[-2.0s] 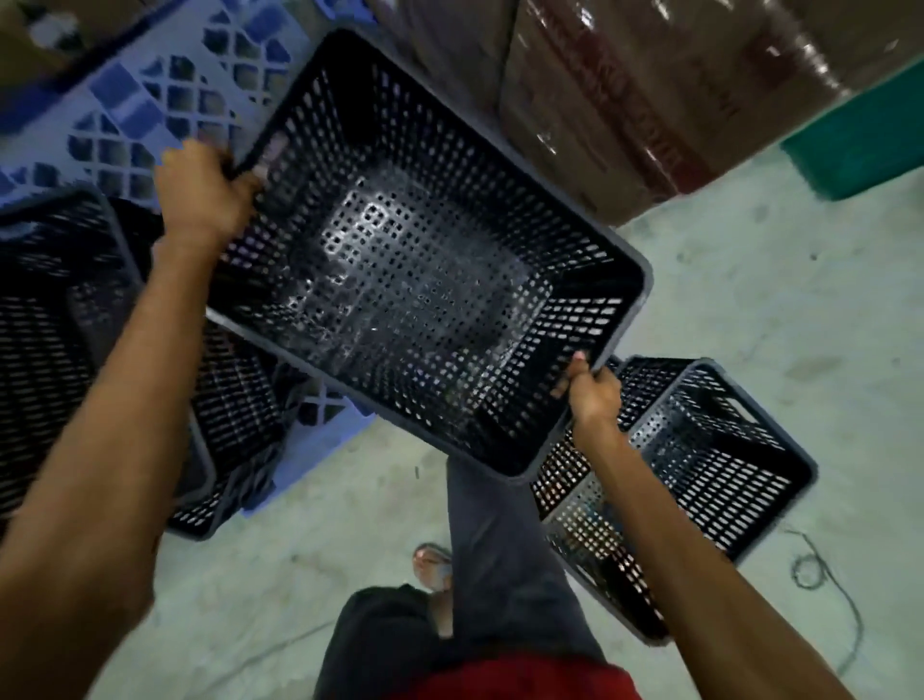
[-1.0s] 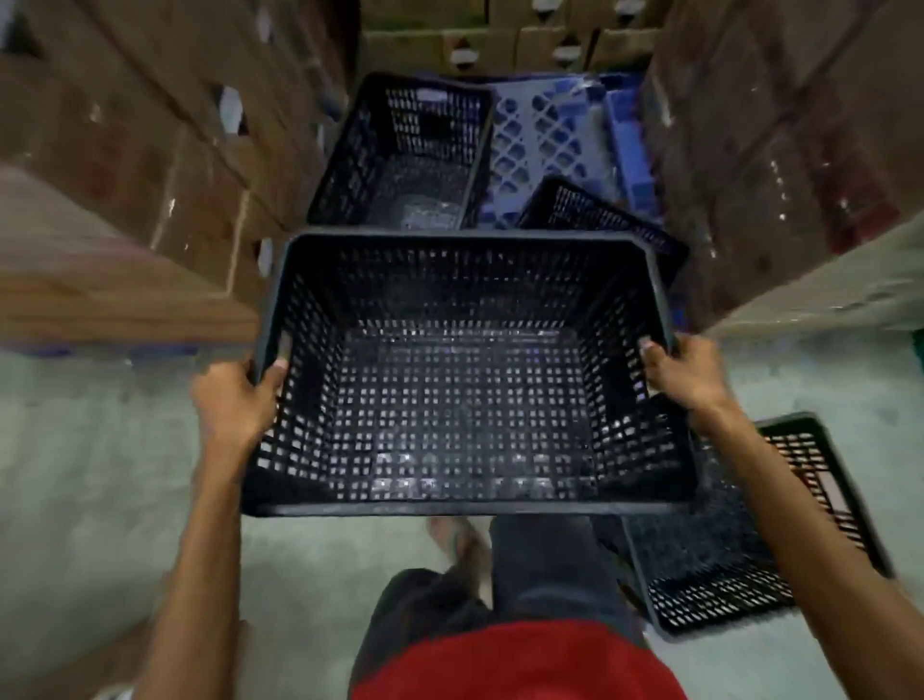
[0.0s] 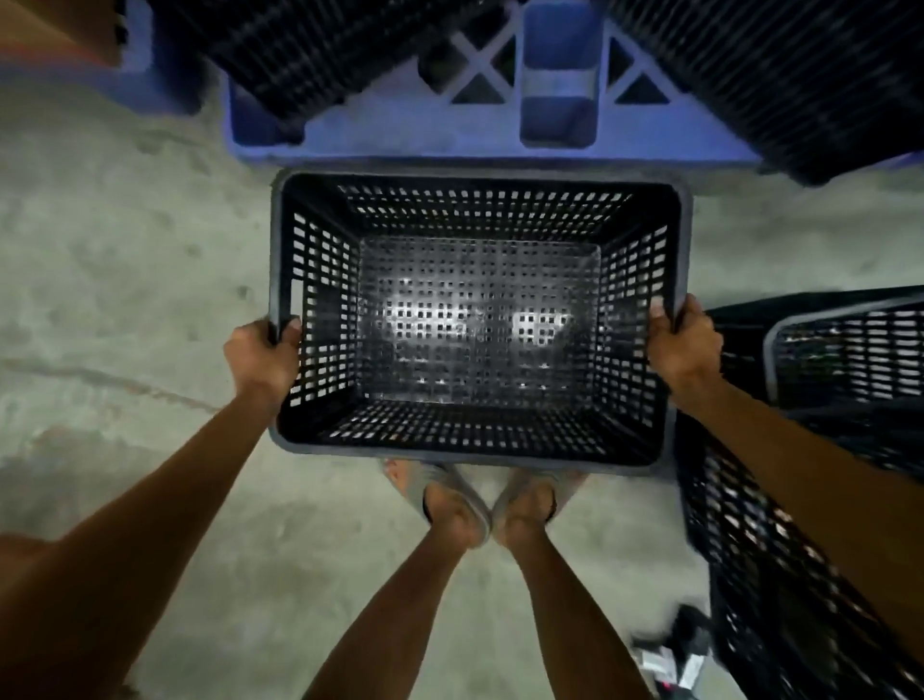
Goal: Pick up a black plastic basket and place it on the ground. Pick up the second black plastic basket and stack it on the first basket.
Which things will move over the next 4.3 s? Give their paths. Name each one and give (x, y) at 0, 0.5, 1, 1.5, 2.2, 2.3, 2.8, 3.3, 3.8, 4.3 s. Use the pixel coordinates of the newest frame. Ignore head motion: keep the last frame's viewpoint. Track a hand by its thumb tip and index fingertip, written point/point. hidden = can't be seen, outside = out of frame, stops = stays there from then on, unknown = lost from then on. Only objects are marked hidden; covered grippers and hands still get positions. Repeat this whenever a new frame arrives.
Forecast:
black plastic basket: (780, 72) (780, 72) (780, 72) (780, 72) outside outside outside hidden hidden (451, 430)
left hand: (296, 319)/(289, 340) (329, 347)/(295, 333) unknown
right hand: (661, 303)/(664, 306) (656, 301)/(704, 271) unknown

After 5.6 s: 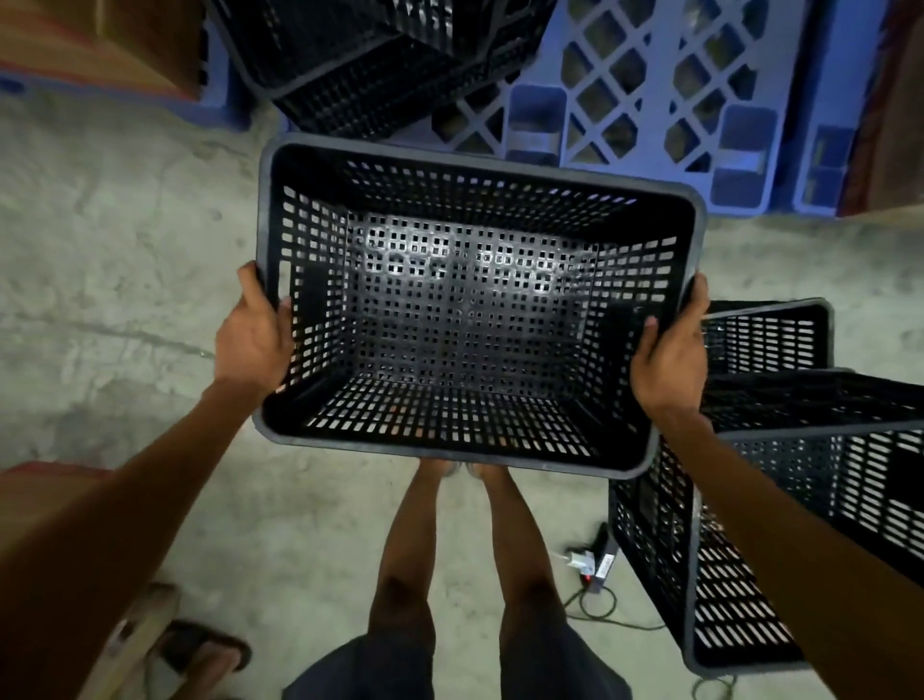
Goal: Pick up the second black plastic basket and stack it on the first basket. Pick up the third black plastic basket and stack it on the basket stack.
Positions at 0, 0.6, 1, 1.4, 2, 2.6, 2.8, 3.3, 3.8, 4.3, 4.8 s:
black plastic basket: (474, 306) (476, 306) (473, 311) (475, 311) (465, 280) stops
black plastic basket: (433, 22) (433, 22) (433, 22) (433, 22) (433, 22) outside outside outside outside outside outside
left hand: (286, 296)/(262, 276) (291, 287)/(265, 282) (289, 289)/(264, 290) (314, 313)/(278, 257) (295, 191)/(246, 106) outside outside outside outside outside outside
right hand: (658, 317)/(704, 276) (667, 305)/(714, 273) (664, 308)/(713, 273) (626, 342)/(676, 294) (617, 284)/(670, 232) outside outside outside outside outside outside

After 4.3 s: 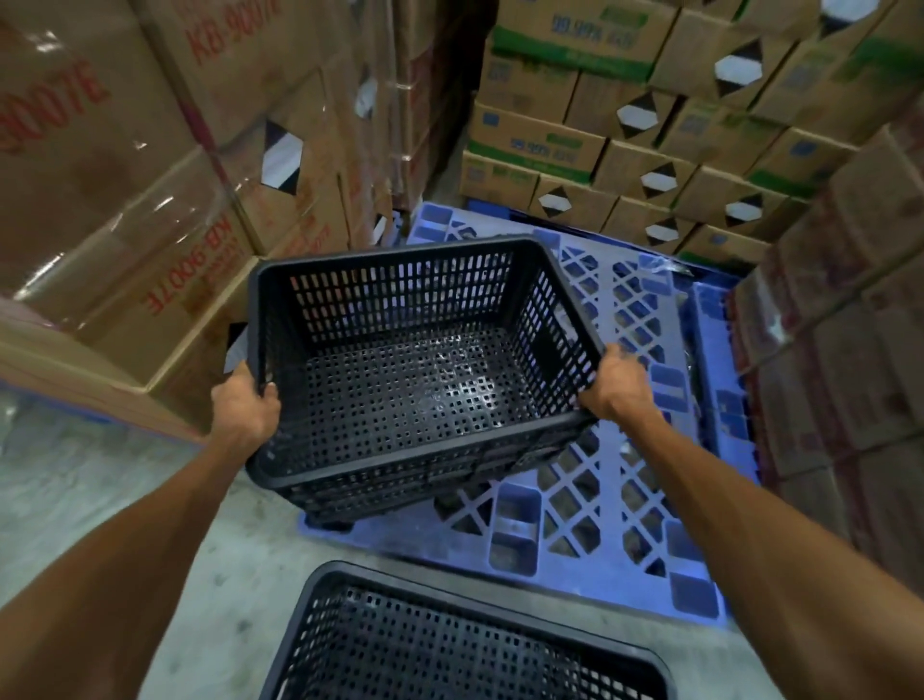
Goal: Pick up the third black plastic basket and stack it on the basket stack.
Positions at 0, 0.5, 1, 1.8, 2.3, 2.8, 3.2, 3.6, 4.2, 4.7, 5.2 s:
black plastic basket: (419, 372) (426, 370) (517, 356) outside outside outside outside outside outside outside (492, 684)
left hand: (268, 384)/(249, 367) (260, 368)/(253, 364) (196, 340)/(199, 301) outside outside outside outside outside outside outside outside
right hand: (578, 394)/(612, 354) (621, 367)/(623, 370) outside outside outside outside outside outside outside outside outside

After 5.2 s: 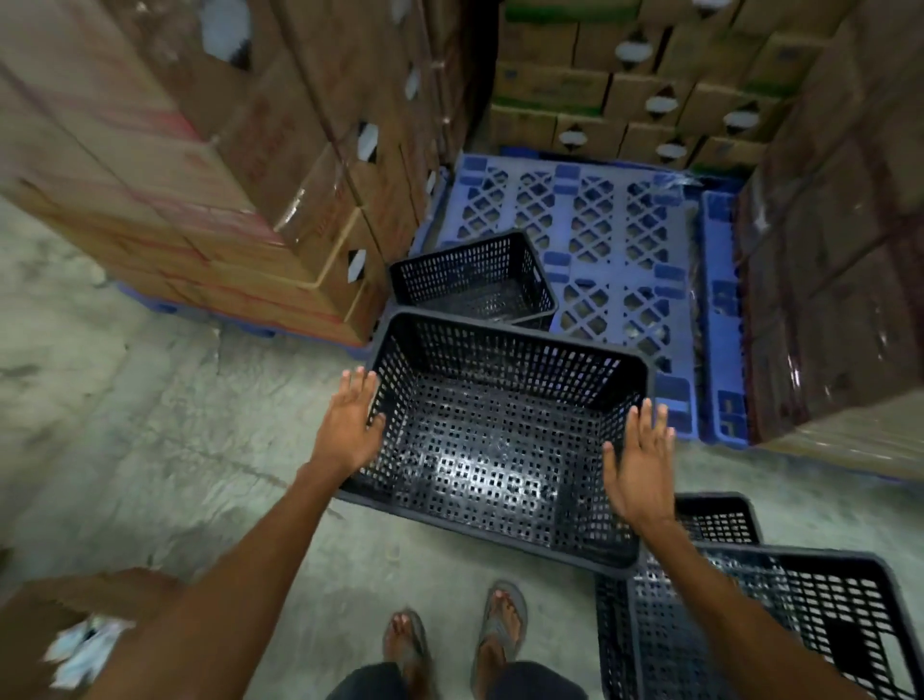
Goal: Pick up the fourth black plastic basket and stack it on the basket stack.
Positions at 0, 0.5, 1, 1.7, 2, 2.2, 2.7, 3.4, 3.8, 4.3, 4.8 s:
black plastic basket: (474, 284) (474, 284) (460, 286) (469, 295) (476, 230) (486, 158) (517, 151) (500, 395) (505, 385) (506, 358) (505, 361)
left hand: (379, 413)/(367, 370) (342, 271)/(332, 252) (401, 295)/(382, 290) (393, 301)/(388, 301) (375, 229)/(368, 228) (348, 165)/(343, 165) (248, 149)/(246, 143) (255, 394)/(252, 375) (272, 387)/(270, 370) (283, 354)/(284, 345) (287, 372)/(276, 356)
right hand: (609, 445)/(640, 415) (522, 255)/(547, 230) (520, 268)/(536, 261) (549, 282)/(557, 287) (574, 228)/(578, 241) (614, 180)/(620, 201) (825, 199)/(838, 253) (747, 514)/(747, 554) (742, 517)/(738, 537) (748, 470)/(741, 504) (730, 495)/(755, 490)

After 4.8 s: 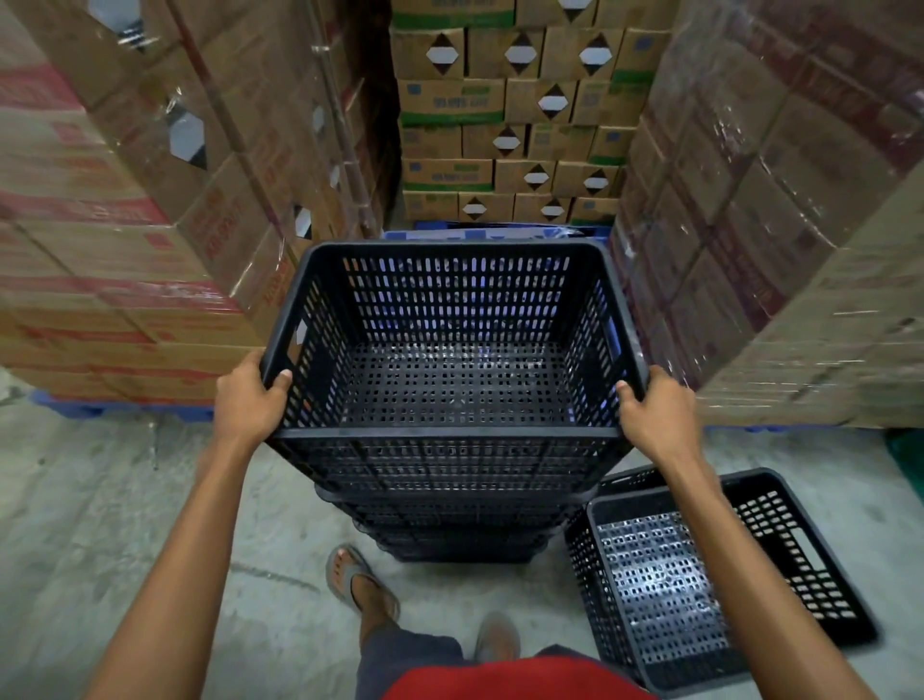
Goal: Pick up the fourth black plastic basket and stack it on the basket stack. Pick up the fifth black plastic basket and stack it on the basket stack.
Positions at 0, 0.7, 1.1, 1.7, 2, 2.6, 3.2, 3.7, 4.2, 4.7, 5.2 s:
black plastic basket: (456, 364) (458, 368) (460, 368) (442, 343) stops
black plastic basket: (715, 580) (715, 580) (715, 580) (715, 580) (715, 580) (757, 572) (701, 568) (858, 566) outside (760, 53) (495, 285)
left hand: (286, 371)/(274, 363) (305, 361)/(294, 299) (305, 363)/(288, 303) (509, 319)/(493, 248) (761, 564)/(772, 517) (689, 608)/(672, 585) (623, 605)/(604, 620) (708, 506)/(680, 507) (922, 134)/(822, 171) outside (144, 155)/(79, 179)
right hand: (624, 381)/(640, 380) (583, 355)/(616, 307) (569, 352)/(617, 312) (685, 381)/(730, 351) (890, 586)/outside (873, 613)/(894, 585) (830, 573)/(832, 580) outside outside outside (829, 192)/(865, 217)

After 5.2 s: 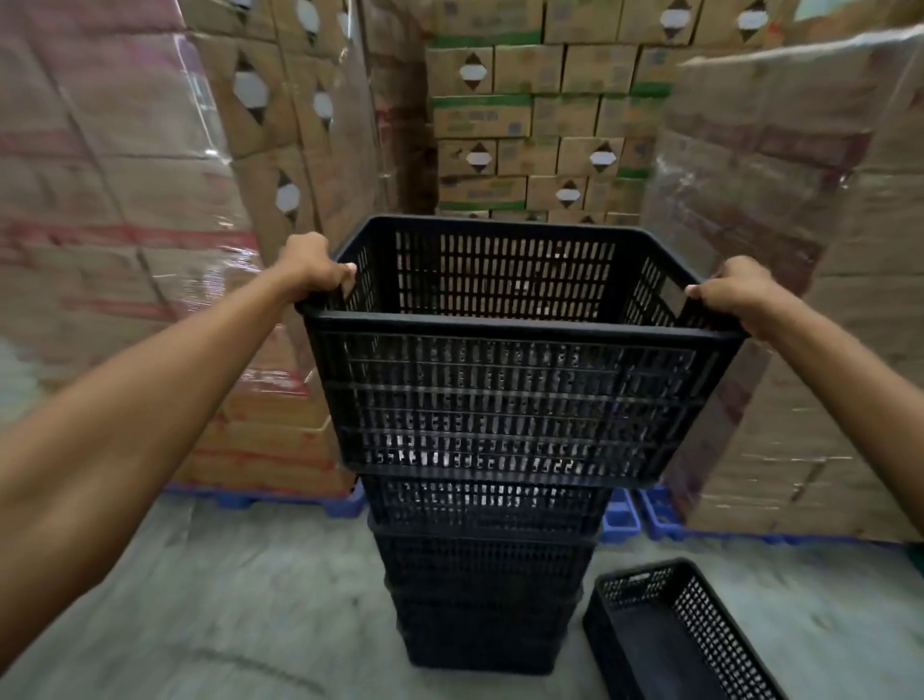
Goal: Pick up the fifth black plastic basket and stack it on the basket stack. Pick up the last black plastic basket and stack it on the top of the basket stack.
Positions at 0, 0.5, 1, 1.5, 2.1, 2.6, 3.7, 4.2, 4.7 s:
black plastic basket: (517, 346) (497, 349) (498, 337) (492, 335) (492, 347) (485, 350) (602, 288) hidden hidden
black plastic basket: (676, 639) (676, 639) (676, 639) (676, 639) (676, 639) (676, 639) (676, 639) (710, 660) (695, 654)
left hand: (357, 268)/(325, 277) (347, 276)/(316, 287) (355, 262)/(324, 274) (355, 265)/(327, 271) (370, 282)/(356, 238) (370, 274)/(354, 243) (769, 478)/(754, 475) (666, 586)/(649, 563) (647, 573)/(634, 563)
right hand: (682, 291)/(706, 304) (652, 284)/(670, 291) (639, 264)/(664, 277) (643, 267)/(662, 276) (606, 289)/(635, 249) (613, 280)/(635, 250) (881, 544)/(886, 551) outside outside

